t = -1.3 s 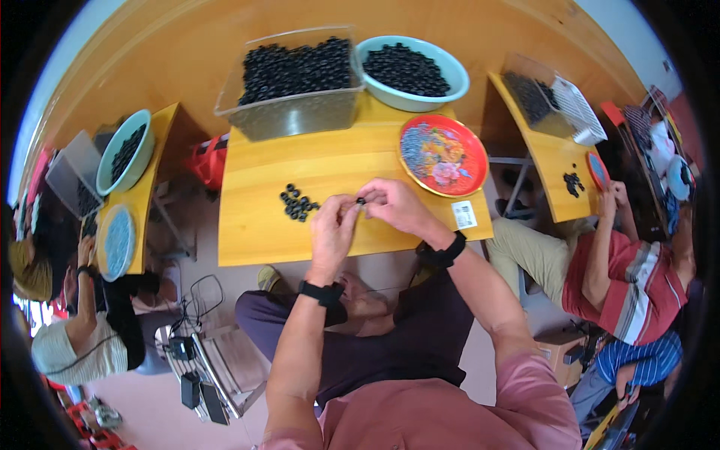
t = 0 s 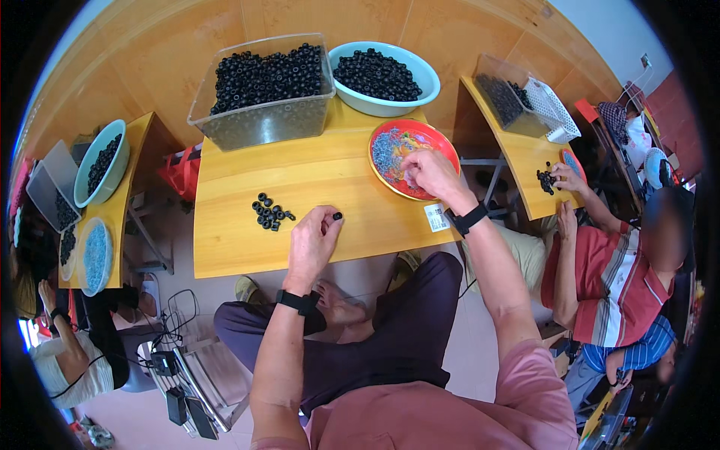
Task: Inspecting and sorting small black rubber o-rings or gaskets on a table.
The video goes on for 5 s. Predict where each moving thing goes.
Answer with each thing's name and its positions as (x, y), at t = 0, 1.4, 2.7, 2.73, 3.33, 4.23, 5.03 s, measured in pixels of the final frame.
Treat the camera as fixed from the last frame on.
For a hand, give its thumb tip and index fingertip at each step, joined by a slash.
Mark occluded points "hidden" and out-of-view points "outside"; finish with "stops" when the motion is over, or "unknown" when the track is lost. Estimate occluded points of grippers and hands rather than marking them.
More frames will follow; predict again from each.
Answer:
small black cap piece: (292, 218) (292, 218) (292, 218) (292, 218) (292, 218) hidden (344, 212)
right hand: (414, 169)/(404, 168) (417, 162)/(413, 160) (345, 208)/(345, 205) (345, 208)/(345, 206) (340, 207)/(341, 198) (333, 181)/(335, 181) (351, 210)/(350, 204)

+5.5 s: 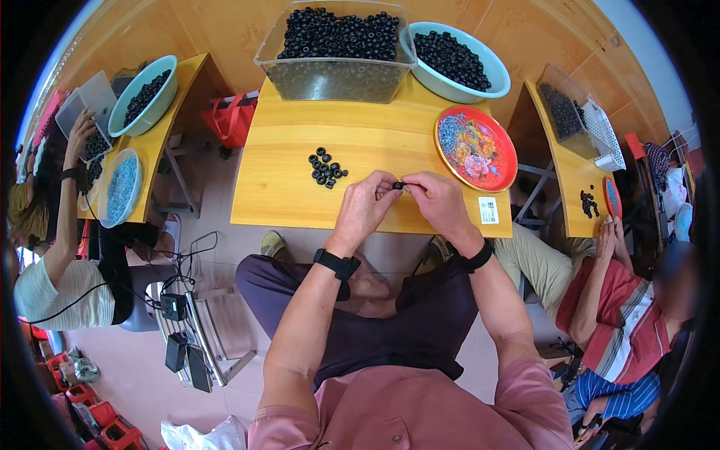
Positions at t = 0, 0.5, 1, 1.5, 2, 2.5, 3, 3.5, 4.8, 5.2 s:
small black ring: hidden hidden hidden hidden hidden hidden hidden (348, 173) (395, 176) (394, 188)
left hand: (397, 191)/(391, 180) (401, 194)/(394, 186) (393, 190)/(387, 184) (400, 203)/(393, 185) (394, 195)/(388, 182) (394, 199)/(387, 191) (402, 200)/(395, 190) (407, 203)/(396, 203) (394, 184)/(388, 173) (397, 194)/(393, 181)
right hand: (410, 185)/(407, 178) (412, 183)/(406, 179) (401, 189)/(397, 180) (396, 192)/(399, 191) (389, 191)/(395, 186) (391, 192)/(396, 190) (463, 116)/(458, 107) (356, 167)/(352, 158) (399, 171)/(394, 172) (400, 187)/(398, 181)

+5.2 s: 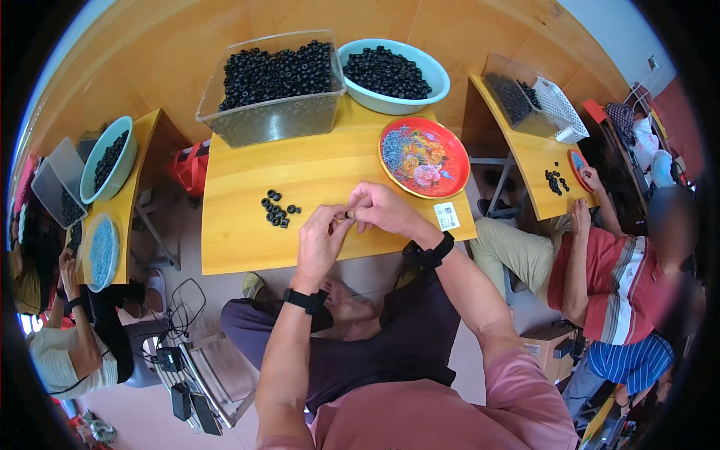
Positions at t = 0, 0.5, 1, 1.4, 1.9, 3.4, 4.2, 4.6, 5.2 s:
small black ring: (348, 215) (347, 214) (348, 214) (347, 214) (344, 208) (345, 210) (369, 227) (366, 220) (349, 211)
small black cap piece: (298, 210) (298, 210) (298, 210) (298, 210) (298, 210) (298, 210) (298, 210) (317, 190) (351, 209)
left hand: (351, 220)/(345, 208) (349, 220)/(341, 213) (349, 219)/(342, 212) (348, 221)/(341, 213) (345, 213)/(337, 208) (348, 214)/(338, 207) (366, 232)/(361, 221) (367, 228)/(361, 219) (352, 216)/(344, 209)
right hand: (353, 212)/(351, 207) (432, 146)/(425, 144) (420, 153)/(416, 152) (421, 159)/(420, 157) (366, 201)/(362, 198) (358, 205)/(356, 203) (321, 199)/(320, 192) (327, 190)/(326, 182) (362, 207)/(358, 199)

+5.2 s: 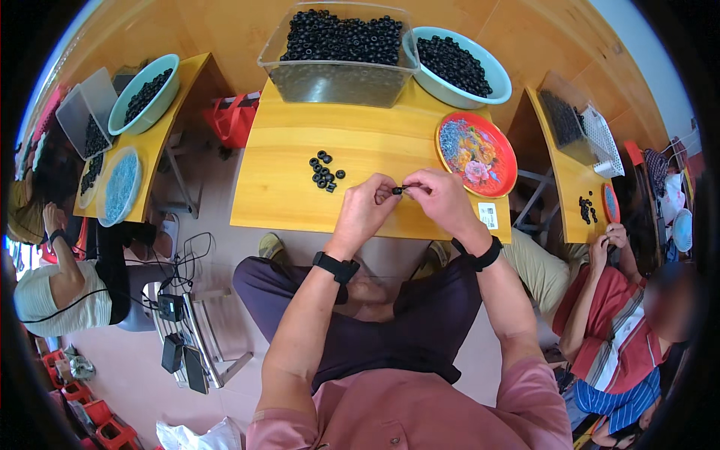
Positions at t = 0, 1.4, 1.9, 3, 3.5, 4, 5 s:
small black ring: (396, 190) (392, 187) (392, 185) (398, 205) hidden hidden hidden
left hand: (398, 196)/(392, 187) (394, 192)/(387, 189) (392, 191)/(384, 182) (408, 211)/(395, 201) (404, 211)/(391, 206) (410, 217)/(392, 210) (415, 220)/(401, 217)
right hand: (411, 189)/(409, 180) (403, 186)/(397, 183) (402, 181)/(399, 172) (406, 203)/(406, 202) (399, 207)/(400, 203) (449, 174)/(446, 169) (364, 170)/(359, 162)

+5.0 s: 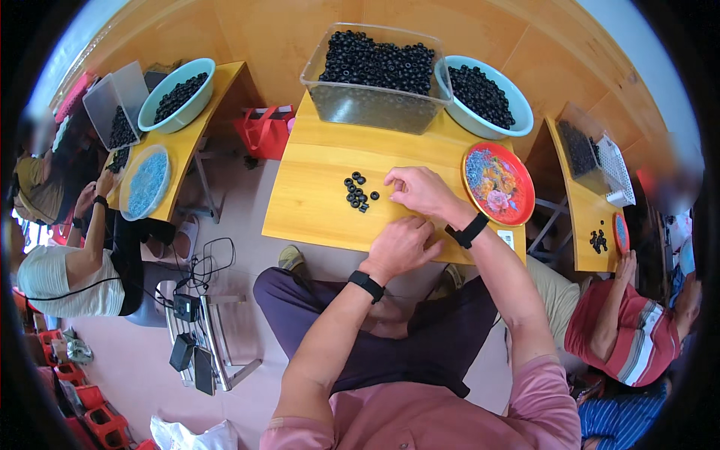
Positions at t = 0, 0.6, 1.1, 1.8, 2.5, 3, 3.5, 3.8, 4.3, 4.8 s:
small black ring: (375, 195) (423, 195) (424, 213) (425, 213) (425, 216) (426, 217) (425, 215) (433, 231) stops
small black cap piece: hidden hidden hidden hidden hidden hidden hidden hidden (372, 209) (400, 191)
left hand: (439, 242)/(426, 238) (415, 215)/(410, 213) (411, 217)/(408, 209) (414, 218)/(410, 209) (420, 221)/(415, 213) (423, 222)/(419, 212) (423, 219)/(421, 209) (430, 235)/(426, 225) (434, 238)/(432, 224) (434, 234)/(433, 221)
right hand: (394, 192)/(389, 184) (417, 201)/(416, 192) (424, 218)/(423, 209) (499, 183)/(500, 184) (436, 216)/(434, 211) (426, 217)/(430, 213) (434, 201)/(434, 202) (398, 191)/(392, 187) (383, 204)/(374, 203) (408, 191)/(406, 187)

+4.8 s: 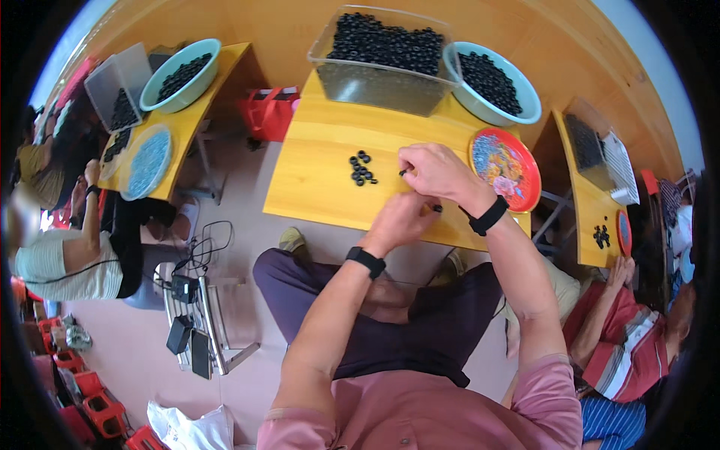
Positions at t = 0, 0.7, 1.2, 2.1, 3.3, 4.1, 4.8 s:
small black ring: (438, 208) (426, 199) stops
small black cap piece: (403, 172) (435, 198) stops
left hand: (436, 218)/(436, 205) (426, 205)/(423, 195) (427, 206)/(424, 195) (428, 206)/(421, 197) (433, 211)/(425, 192) (426, 204)/(420, 195) (425, 203)/(420, 193)
right hand: (410, 172)/(409, 168) (441, 200)/(438, 194) (442, 201)/(438, 197) (440, 195)/(434, 193) (435, 202)/(435, 197) (432, 198)/(430, 191) (438, 200)/(438, 194)

